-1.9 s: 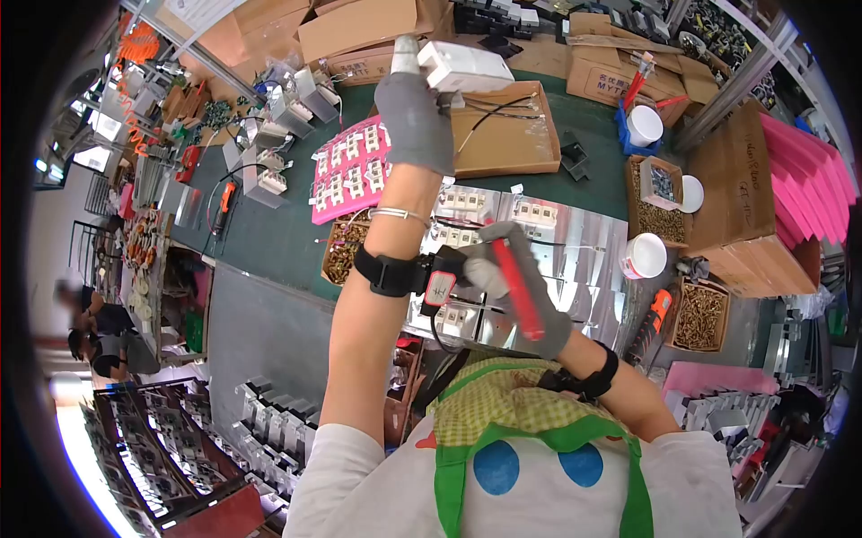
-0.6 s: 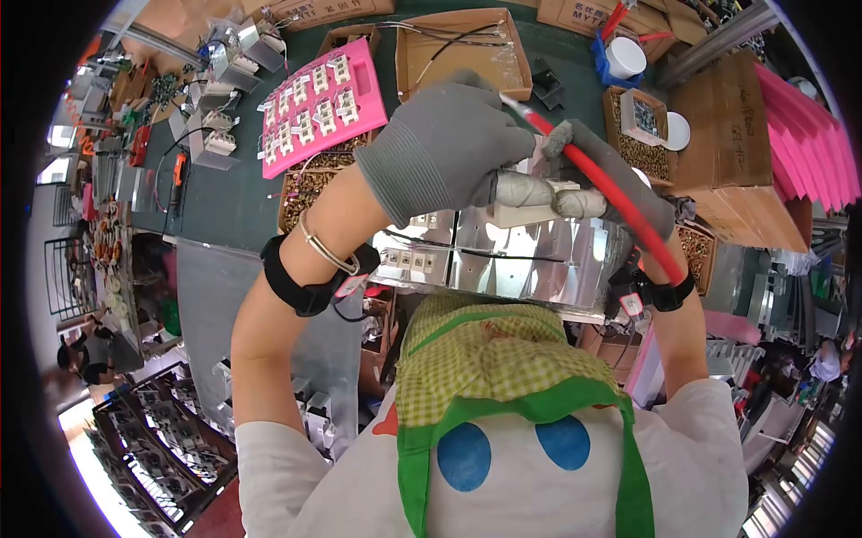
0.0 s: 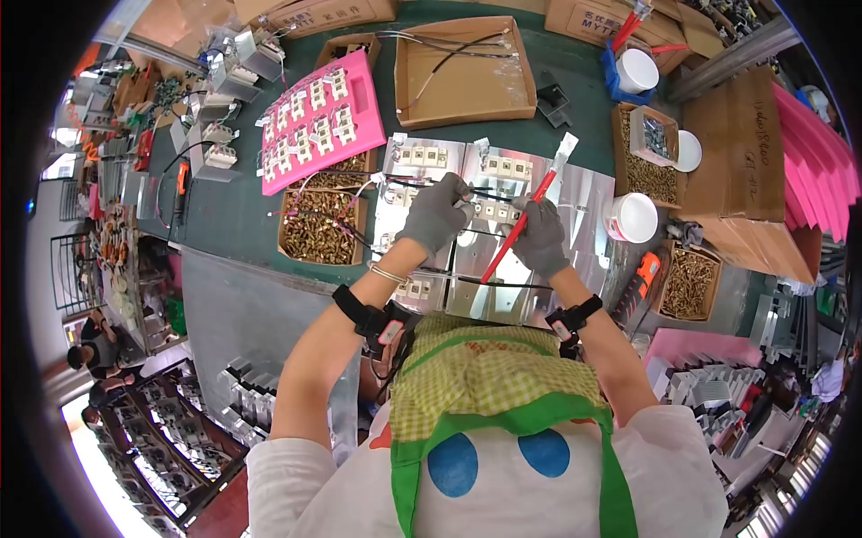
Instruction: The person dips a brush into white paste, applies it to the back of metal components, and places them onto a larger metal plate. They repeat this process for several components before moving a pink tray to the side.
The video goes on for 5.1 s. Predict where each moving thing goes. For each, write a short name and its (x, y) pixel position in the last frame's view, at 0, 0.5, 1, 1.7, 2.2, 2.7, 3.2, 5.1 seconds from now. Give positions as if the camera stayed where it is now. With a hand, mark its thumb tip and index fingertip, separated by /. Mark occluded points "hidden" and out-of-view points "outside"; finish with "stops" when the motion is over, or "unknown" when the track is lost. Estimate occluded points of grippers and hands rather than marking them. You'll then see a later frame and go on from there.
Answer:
red-handled brush: (533, 204) (569, 192) (717, 168) (665, 238) (683, 251) (704, 251) (647, 321) (653, 329)
beige metal-backed module: (343, 125) (343, 125) (341, 130) (336, 147) (383, 220) (530, 231) (496, 254) (482, 272)
left hand: (471, 207)/(461, 195) (351, 124)/(346, 111) (337, 110)/(331, 115) (260, 129)/(293, 116) (344, 193)/(361, 169) (497, 172)/(506, 193) (502, 272)/(479, 215) (450, 267)/(442, 187)
right hand: (508, 227)/(519, 207) (544, 197)/(560, 182) (734, 164)/(710, 141) (653, 223)/(651, 226) (675, 234)/(664, 239) (721, 257)/(709, 255) (670, 363)/(657, 310) (687, 360)/(652, 301)

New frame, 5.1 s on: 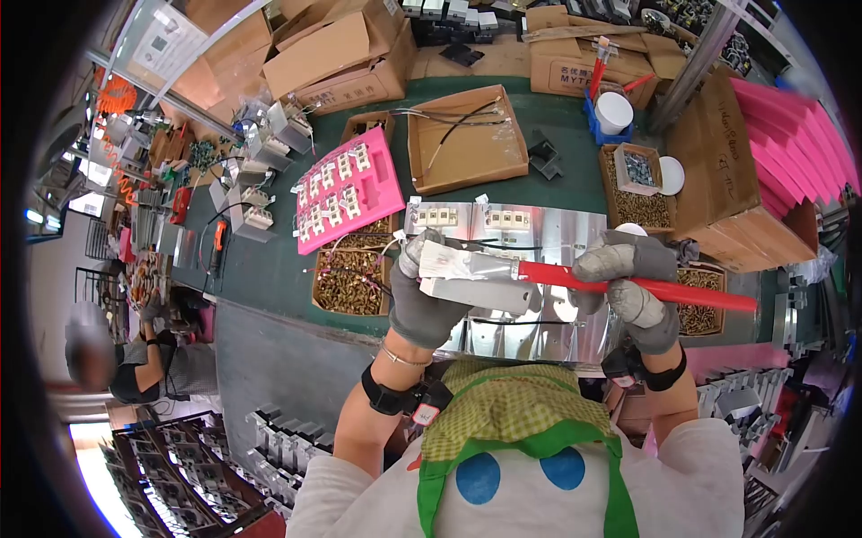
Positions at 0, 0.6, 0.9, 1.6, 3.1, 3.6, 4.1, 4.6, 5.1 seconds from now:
red-handled brush: (586, 280) (610, 277) (579, 274) (546, 229) (604, 276) (688, 250) (664, 262) (677, 274) (665, 252)
beige metal-backed module: (474, 282) (425, 268) (461, 273) (525, 306) (507, 299) stops
beige metal-backed module: (333, 210) (333, 210) (333, 210) (333, 210) hidden (339, 205) (344, 207) (401, 239) (534, 248)
left hand: (441, 263)/(439, 221) (399, 251)/(405, 246) (459, 262)/(432, 233) (516, 288)/(484, 284) (347, 186)/(325, 186) (337, 187)/(340, 196) (333, 199)/(341, 191) (375, 199)/(377, 227) (482, 194)/(504, 217)
right hand: (621, 297)/(583, 263) (632, 281)/(601, 260) (614, 294)/(574, 255) (543, 292)/(532, 297) (599, 272)/(600, 258) (673, 231)/(669, 240) (650, 253)/(648, 261) (680, 266)/(674, 266) (710, 260)/(688, 241)

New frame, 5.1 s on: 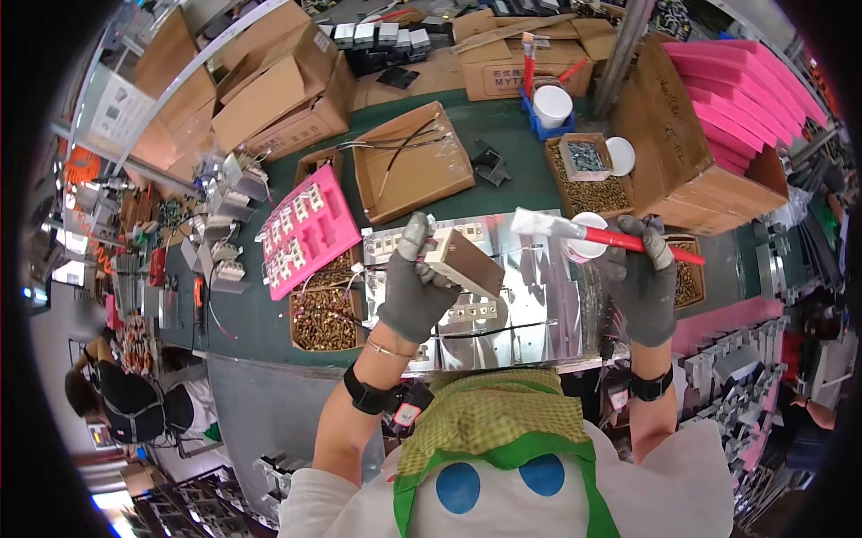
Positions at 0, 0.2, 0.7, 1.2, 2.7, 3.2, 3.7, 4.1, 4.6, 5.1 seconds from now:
red-handled brush: (606, 238) (564, 274) (514, 332) (556, 332) (579, 303) (575, 259) (536, 292) (497, 351) (500, 351) (525, 341)
beige metal-backed module: (466, 262) (446, 274) (409, 294) (371, 287) (368, 278) (427, 300) (498, 331) (472, 355) stops
left hand: (406, 220)/(432, 238) (390, 237)/(414, 242) (352, 256)/(367, 271) (299, 279)/(324, 272) (378, 275)/(340, 256) (352, 257)/(374, 272) (458, 317)/(446, 302) (435, 356)/(432, 351) (439, 359)/(434, 343) (351, 288)/(342, 280)
right hand: (657, 235)/(629, 221) (626, 289)/(588, 263) (545, 354)/(525, 327) (582, 357)/(558, 326) (598, 318)/(578, 298) (534, 276)/(514, 286) (514, 334)/(521, 324) (488, 363)/(490, 339) (492, 361)/(491, 334) (527, 348)/(515, 325)

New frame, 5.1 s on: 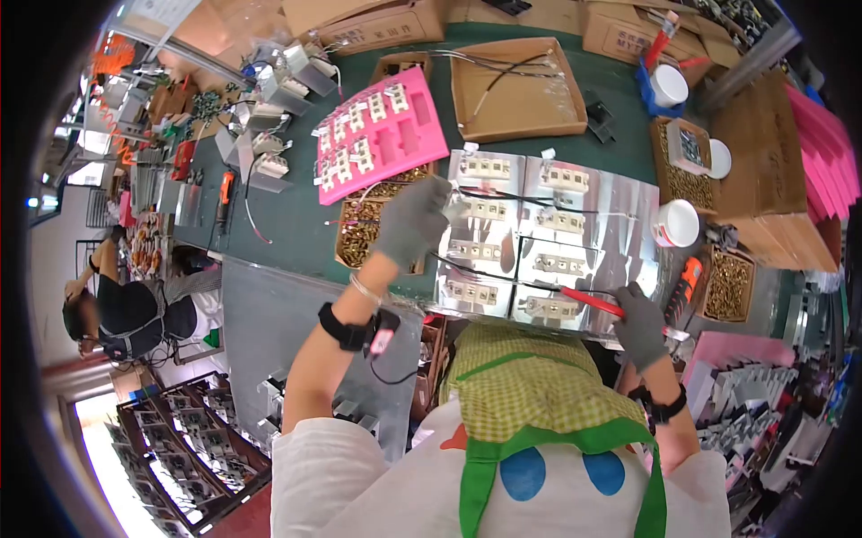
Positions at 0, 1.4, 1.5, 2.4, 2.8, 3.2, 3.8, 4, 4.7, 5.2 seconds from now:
red-handled brush: (620, 312) (712, 240) (711, 241) (758, 265) (744, 264) (761, 286) (743, 303) (765, 299) (749, 307) (743, 315)
beige metal-backed module: (362, 156) (441, 208) (446, 204) (645, 206) (633, 230) (591, 239) (579, 241) (580, 241) (578, 223) (569, 225)
left hand: (462, 208)/(447, 195) (388, 197)/(392, 233) (390, 194)/(395, 232) (615, 206)/(608, 190) (593, 238)/(595, 193) (522, 236)/(542, 198) (477, 189)/(550, 183) (493, 193)/(555, 184) (490, 160)/(544, 181) (484, 197)/(518, 198)
right hand: (619, 320)/(615, 293) (701, 232)/(697, 236) (700, 231)/(695, 237) (774, 274)/(761, 262) (780, 275)/(751, 251) (787, 325)/(769, 278) (760, 342)/(749, 301) (777, 347)/(768, 297) (749, 343)/(742, 294) (745, 354)/(734, 304)

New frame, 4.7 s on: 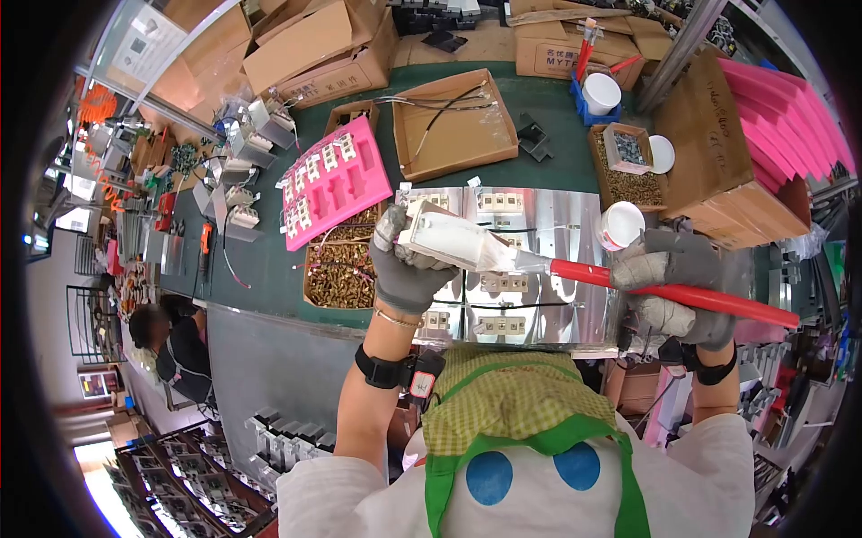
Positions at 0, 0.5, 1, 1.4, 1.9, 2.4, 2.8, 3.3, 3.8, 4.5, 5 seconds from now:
red-handled brush: (636, 282) (624, 291) (632, 287) (633, 289) (630, 291) (662, 299) (655, 234) (626, 227) (607, 201) (602, 202) (650, 178)
beige metal-backed module: (455, 238) (442, 240) (434, 252) (478, 269) (476, 275) (467, 260) (550, 274) (579, 248) (566, 206) stops
left hand: (381, 199)/(425, 208) (373, 229)/(403, 226) (431, 274)/(421, 226) (471, 270)/(447, 229) (454, 252)/(456, 228) (428, 241)/(452, 229) (495, 213)/(533, 218) (563, 215)/(553, 212) (552, 196)/(536, 181) (546, 198)/(538, 177) (302, 191)/(294, 191)
right hand: (644, 320)/(625, 271) (636, 331)/(611, 282) (662, 319)/(637, 276) (670, 339)/(644, 278) (669, 330)/(643, 278) (700, 328)/(674, 286) (635, 245)/(603, 266) (613, 256)/(616, 246) (598, 211)/(596, 196) (592, 212)/(592, 196) (640, 184)/(644, 186)

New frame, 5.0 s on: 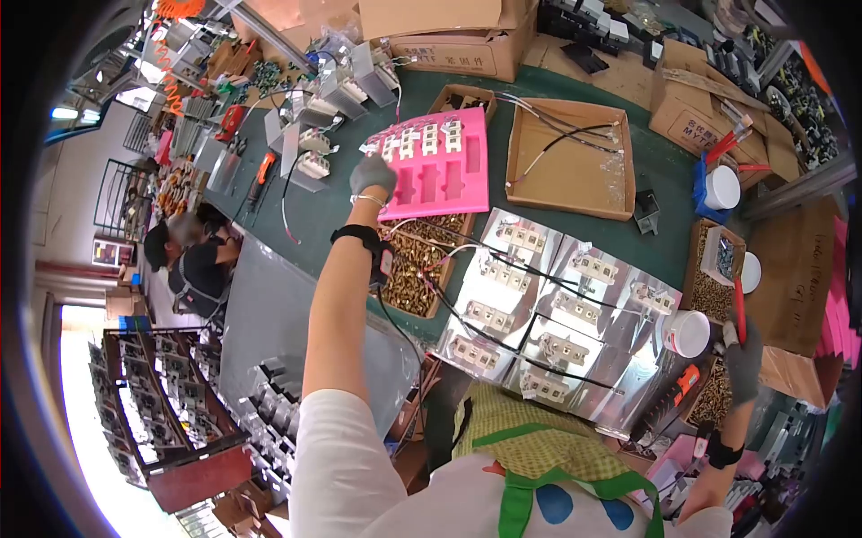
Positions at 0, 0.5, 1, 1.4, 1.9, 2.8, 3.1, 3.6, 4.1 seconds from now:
red-handled brush: (741, 323) (777, 360) (719, 366) (723, 379) (752, 389) (726, 441) (738, 462) (730, 457) (721, 456)
beige metal-backed module: (381, 182) (373, 189) (466, 244) (539, 321) (646, 344) (636, 357) (634, 363) (627, 358) (624, 355)
left hand: (391, 171)/(381, 166) (371, 180)/(370, 181) (451, 232)/(460, 231) (565, 292)/(561, 286) (667, 307)/(664, 321) (654, 363)/(653, 331) (662, 370)/(661, 340) (627, 323)/(641, 337) (643, 373)/(645, 327)
right hand: (731, 326)/(732, 326) (770, 348)/(772, 341) (717, 355)/(714, 353) (728, 374)/(717, 378) (768, 410)/(757, 395) (739, 459)/(733, 430) (756, 484)/(749, 451) (739, 473)/(733, 440) (738, 479)/(731, 442)

